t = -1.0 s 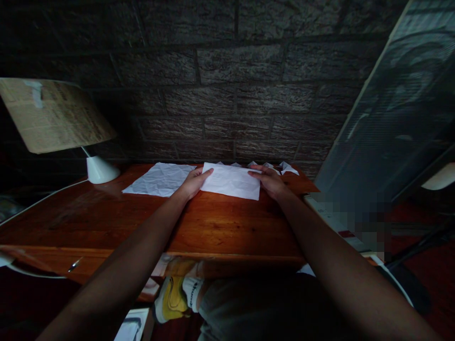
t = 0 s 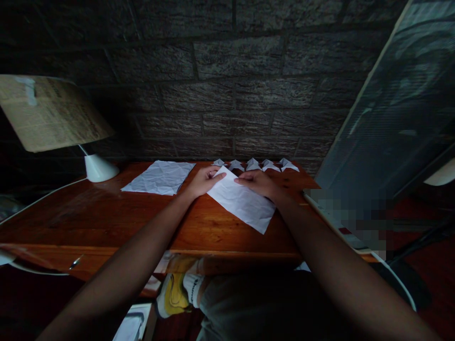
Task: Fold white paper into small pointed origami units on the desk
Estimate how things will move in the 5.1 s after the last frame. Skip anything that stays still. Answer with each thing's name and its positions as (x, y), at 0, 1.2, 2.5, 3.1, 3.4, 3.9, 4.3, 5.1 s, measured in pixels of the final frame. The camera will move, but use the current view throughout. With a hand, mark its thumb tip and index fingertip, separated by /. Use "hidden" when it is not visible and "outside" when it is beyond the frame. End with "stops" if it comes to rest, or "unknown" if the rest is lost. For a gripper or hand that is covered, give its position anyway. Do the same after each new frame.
folded white paper sheet: (240, 200) (223, 181) (218, 182) (229, 175) (229, 176) (219, 187) (222, 184) (219, 174)
left hand: (227, 174)/(226, 177) (197, 158)/(196, 171) (210, 167)/(207, 173) (217, 167)/(208, 178) (218, 171)/(207, 181) (222, 168)/(222, 172) (229, 178)/(226, 171) (223, 170)/(220, 167)
right hand: (234, 181)/(235, 186) (235, 176)/(237, 176) (254, 157)/(252, 161) (245, 165)/(245, 169) (247, 163)/(247, 167) (236, 176)/(236, 174) (236, 175)/(236, 176) (229, 183)/(230, 187)

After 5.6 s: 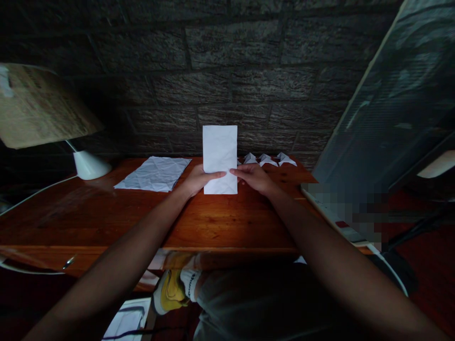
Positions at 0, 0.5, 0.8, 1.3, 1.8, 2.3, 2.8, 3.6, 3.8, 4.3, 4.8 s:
folded white paper sheet: (220, 160) (216, 150) (214, 149) (214, 151) (223, 160) (225, 193) (222, 196) (223, 197) (223, 198) (224, 197) (230, 191)
left hand: (224, 174)/(224, 164) (223, 171)/(222, 163) (222, 171)/(219, 162) (221, 168)/(219, 162) (224, 171)/(225, 167) (227, 173)/(227, 171) (223, 166)/(223, 172) (220, 162)/(222, 170) (220, 163)/(222, 169) (215, 158)/(220, 166) (222, 163)/(226, 172)
right hand: (229, 170)/(231, 177) (228, 174)/(231, 179) (227, 176)/(230, 180) (227, 177)/(229, 182) (231, 172)/(229, 175) (233, 166)/(233, 171) (233, 165)/(234, 169) (233, 164)/(234, 171) (233, 165)/(236, 172) (233, 164)/(239, 173) (241, 159)/(243, 168)

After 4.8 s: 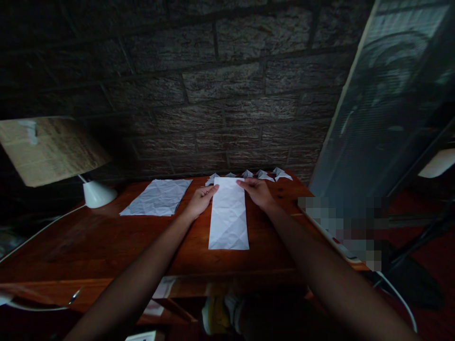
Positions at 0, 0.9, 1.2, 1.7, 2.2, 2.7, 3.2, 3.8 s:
folded white paper sheet: (229, 212) (230, 202) (226, 194) (222, 200) (223, 209) (224, 215) (225, 216) (219, 224)
left hand: (219, 186)/(224, 193) (225, 196)/(225, 201) (220, 190)/(222, 195) (220, 189)/(222, 195) (217, 185)/(219, 187) (214, 183)/(216, 187) (225, 196)/(227, 197) (219, 185)/(221, 194)
right hand: (237, 182)/(240, 189) (243, 174)/(242, 180) (234, 187)/(235, 193) (229, 192)/(231, 198) (228, 197)/(233, 202) (227, 199)/(226, 198) (230, 191)/(229, 192) (228, 199)/(232, 200)

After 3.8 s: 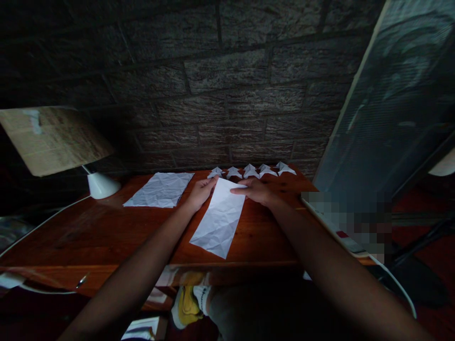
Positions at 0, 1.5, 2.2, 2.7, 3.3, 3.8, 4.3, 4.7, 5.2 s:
folded white paper sheet: (220, 216) (217, 203) (220, 204) (220, 206) (225, 196) (238, 200) (239, 215) stops
left hand: (220, 177)/(223, 187) (220, 188)/(222, 184) (225, 191)/(225, 188) (225, 186)/(223, 193) (222, 177)/(225, 185) (230, 187)/(230, 193) (221, 179)/(222, 176) (219, 177)/(217, 175) (215, 175)/(213, 176)
right hand: (230, 191)/(234, 192) (241, 190)/(236, 188) (238, 191)/(236, 187) (237, 192)/(237, 190) (237, 181)/(236, 178) (235, 182)/(234, 183) (228, 196)/(228, 197) stops

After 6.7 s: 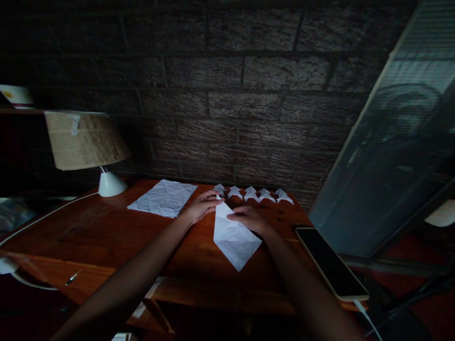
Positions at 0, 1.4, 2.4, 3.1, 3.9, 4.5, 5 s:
folded white paper sheet: (234, 237) (238, 244) (236, 243) (229, 242) (233, 228) (233, 226) (235, 231)
left hand: (222, 202)/(219, 195) (227, 201)/(223, 200) (224, 196)/(228, 201) (227, 198)/(226, 206) (233, 205)/(232, 209) (236, 213)/(229, 217) (236, 215)/(229, 221)
right hand: (227, 217)/(229, 221) (225, 214)/(230, 220) (226, 213)/(229, 218) (225, 212)/(230, 218) (234, 201)/(236, 208) (239, 198)/(238, 204) (251, 191)/(249, 194)

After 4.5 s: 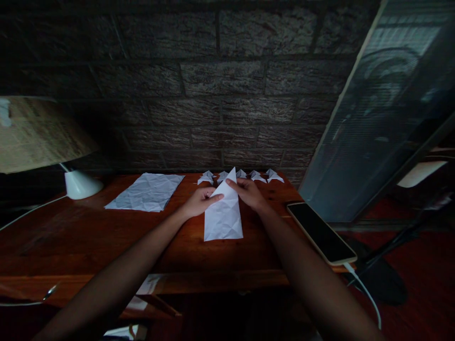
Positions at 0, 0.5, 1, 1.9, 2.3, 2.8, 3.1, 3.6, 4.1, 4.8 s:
folded white paper sheet: (224, 210) (226, 216) (223, 202) (224, 202) (212, 180) (214, 179) (214, 174) (216, 180) (214, 172) (213, 173)
left hand: (225, 197)/(219, 202) (226, 198)/(219, 206) (220, 189)/(218, 193) (221, 190)/(220, 191) (205, 181)/(202, 179) (209, 183)/(207, 180) (211, 186)/(211, 180) (218, 187)/(219, 184) (214, 182)/(212, 178) (206, 176)/(199, 180)
right hand: (228, 181)/(227, 187) (239, 172)/(238, 176) (239, 172)/(240, 179) (232, 176)/(235, 168) (220, 209)/(220, 175) (224, 195)/(222, 190) (230, 177)/(231, 184) (232, 175)/(232, 177) (229, 178)/(230, 185) (221, 189)/(225, 196)

